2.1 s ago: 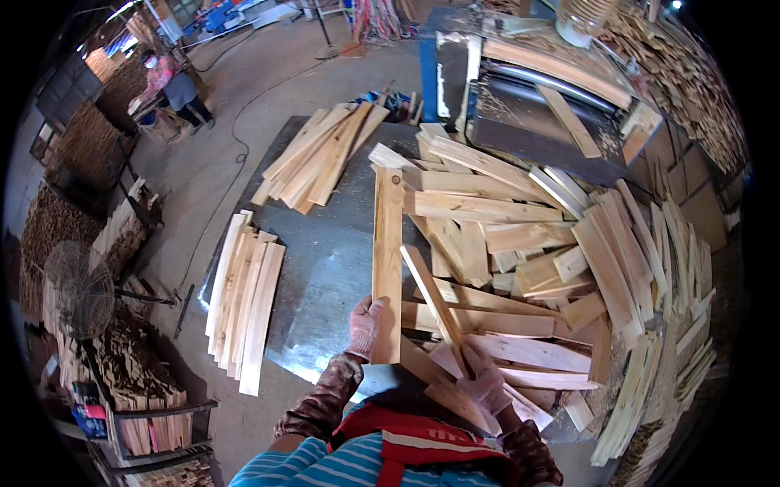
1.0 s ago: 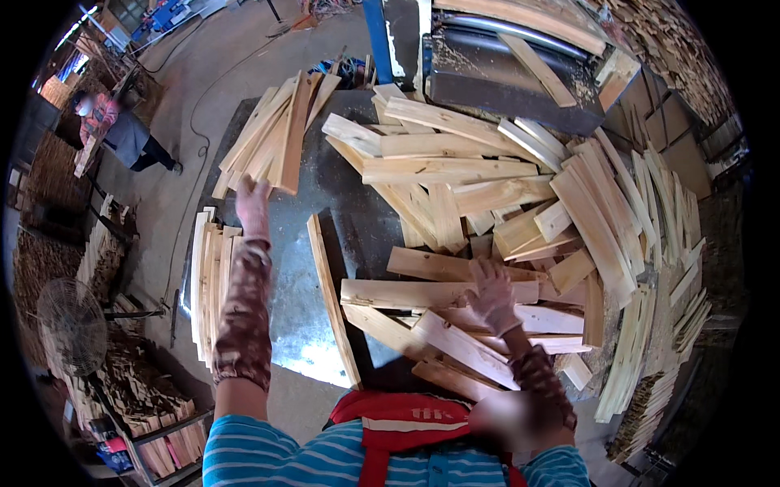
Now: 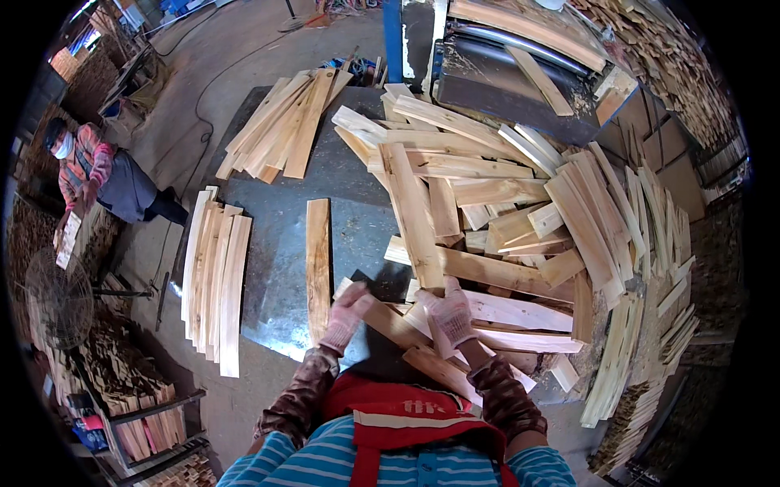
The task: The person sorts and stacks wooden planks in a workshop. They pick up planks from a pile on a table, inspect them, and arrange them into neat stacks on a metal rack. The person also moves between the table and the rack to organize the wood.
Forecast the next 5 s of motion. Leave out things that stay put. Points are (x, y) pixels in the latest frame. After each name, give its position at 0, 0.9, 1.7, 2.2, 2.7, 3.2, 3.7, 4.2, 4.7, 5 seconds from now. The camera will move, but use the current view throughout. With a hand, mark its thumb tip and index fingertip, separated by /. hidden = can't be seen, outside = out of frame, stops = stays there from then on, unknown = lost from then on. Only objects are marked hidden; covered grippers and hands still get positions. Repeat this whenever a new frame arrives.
long pale plank: (414, 225) (494, 239) (476, 172) (476, 172) (476, 172) (476, 172) (476, 172) hidden hidden hidden
plank with dark bark patch: hidden hidden hidden hidden hidden hidden (444, 279) (407, 257) (385, 234) (376, 211)
tan wooden plank: hidden hidden (495, 382) (474, 384) (511, 326) (512, 297) (501, 286) (476, 278) (460, 291) (482, 305)
whitish plank with bark streak: (471, 351) (471, 351) (471, 351) (467, 348) (516, 290) (514, 272) (511, 273) (471, 248) (473, 269) (473, 269)
left hand: (371, 299)/(364, 284) (435, 295)/(438, 295) (367, 328)/(367, 325) (392, 314)/(400, 321) (410, 240)/(422, 246) (398, 250)/(398, 249) (478, 281)/(477, 284) (404, 243)/(406, 241) (367, 199)/(372, 201) (328, 198)/(333, 197)
right hand: (421, 295)/(437, 286) (455, 348)/(498, 327) (545, 306)/(553, 283) (468, 398)/(487, 377) (493, 346)/(533, 326) (537, 339)/(566, 331) (514, 323)/(538, 299) (459, 333)/(484, 311) (445, 347)/(454, 323) (474, 346)/(471, 328)

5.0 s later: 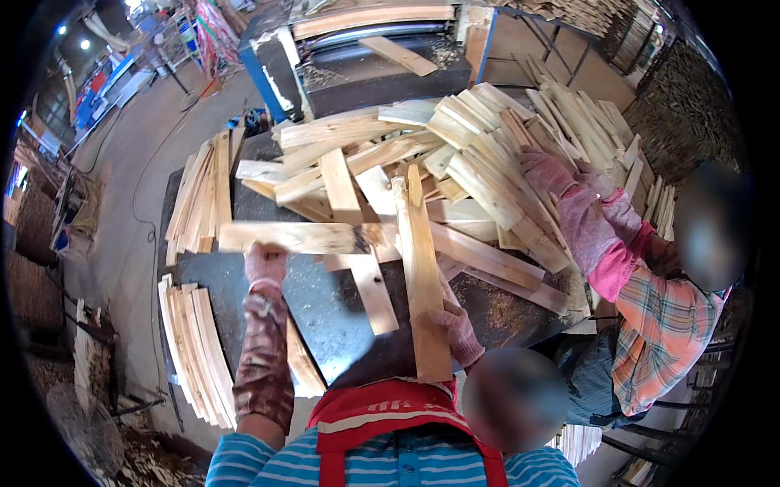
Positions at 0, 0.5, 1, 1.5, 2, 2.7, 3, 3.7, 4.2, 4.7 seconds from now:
plank with dark bark patch: (305, 237) (229, 161) (230, 186) hidden hidden hidden hidden hidden hidden hidden
tan wooden plank: (420, 274) (397, 256) (253, 220) (229, 188) stops
plank with round dark knot: (357, 237) (357, 237) (357, 237) (357, 237) (357, 237) (377, 261) (364, 244) (390, 260) (409, 270) (388, 278)
whitish plank with bark streak: (392, 217) (392, 217) (392, 217) (392, 217) (409, 230) (365, 245) (357, 267) (231, 352) (295, 316) (342, 313)
left hand: (258, 244)/(262, 241) (237, 196)/(253, 192) (242, 241)/(249, 244) (264, 221)/(274, 232) (196, 196)/(200, 200) (372, 280)/(387, 273) (331, 256)/(378, 271) (238, 359)/(237, 355) (308, 328)/(294, 332) (342, 317)/(316, 307)
right hand: (431, 313)/(422, 300) (394, 288)/(386, 288) (386, 317)/(398, 296) (425, 314)/(451, 283) (425, 317)/(443, 289) (388, 320)/(404, 296) (381, 325)/(384, 317) (419, 350)/(438, 313) (438, 333)/(431, 326) (418, 336)/(408, 329)

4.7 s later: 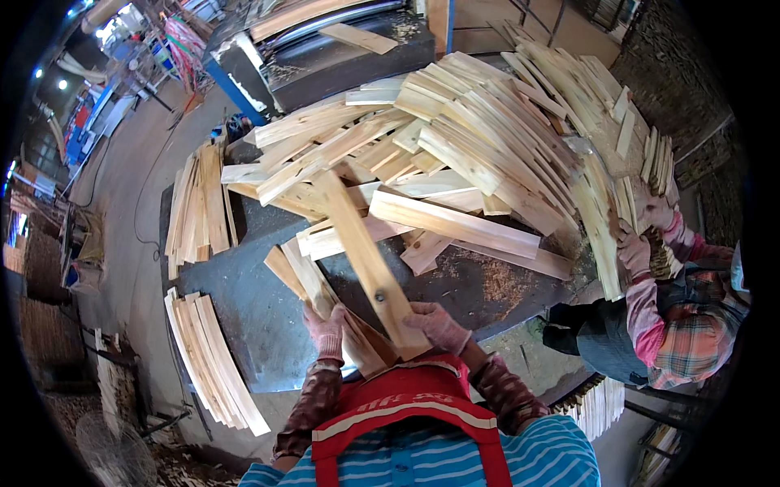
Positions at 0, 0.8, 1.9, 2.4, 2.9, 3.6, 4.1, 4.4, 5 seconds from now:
plank with round dark knot: (369, 262) (321, 232) (212, 197) stops
whitish plank with bark streak: (329, 304) (294, 270) (294, 270) (294, 270) (294, 270) hidden hidden hidden hidden
yellowish wooden plank: (453, 224) (419, 235) (342, 241) (296, 216) (244, 240) (302, 279) stops
wide knotty pale plank: hidden (404, 213) (404, 213) (380, 229) (359, 280) (371, 240) (331, 210) (282, 245) (291, 284)
smooth whitish plank: (420, 186) (420, 186) (420, 186) (420, 186) (420, 186) (420, 186) (420, 186) (380, 203) (362, 252)
left hand: (333, 308)/(306, 301) (332, 275)/(326, 258) (370, 279)/(371, 270) (326, 282)/(292, 265) (275, 278)/(260, 267) (333, 272)/(321, 260) (347, 256)/(345, 236) (279, 255)/(303, 257) (285, 291)/(303, 282)
right hand: (405, 318)/(396, 311) (454, 261)/(464, 240) (387, 315)/(386, 285) (400, 227)/(394, 209) (369, 296)/(377, 276) (382, 229)/(369, 238) (415, 195)/(421, 174) (427, 212)/(432, 190) (353, 261)/(377, 249)

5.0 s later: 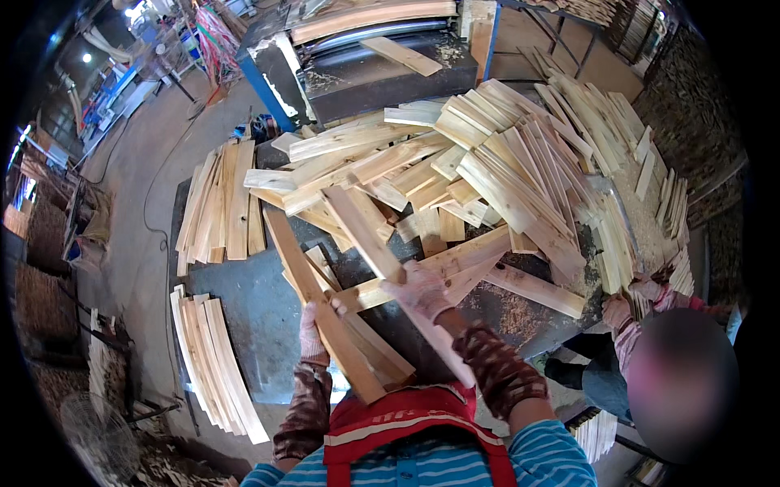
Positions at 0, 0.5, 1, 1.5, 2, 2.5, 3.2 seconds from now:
wide knotty pale plank: (317, 298) (305, 284) (304, 303) (327, 300) (294, 307) (228, 190) (228, 190)
smooth whitish plank: (396, 278) (331, 286) (335, 312) (347, 291) (332, 303) stops
long golden knotted plank: (445, 264) (430, 270) (360, 246) (400, 278) (400, 278) (383, 277) (370, 237)
left hand: (309, 305)/(328, 297) (322, 278)/(337, 268) (289, 278)/(305, 268) (327, 296)/(326, 293) (254, 284)/(261, 276) (252, 227)/(260, 225) (405, 285)/(416, 258)
right hand: (385, 284)/(408, 274) (420, 289)/(421, 255) (406, 292)/(430, 277) (383, 354)/(399, 319) (400, 346)/(408, 323) (435, 362)/(448, 335) (448, 351)/(443, 339)

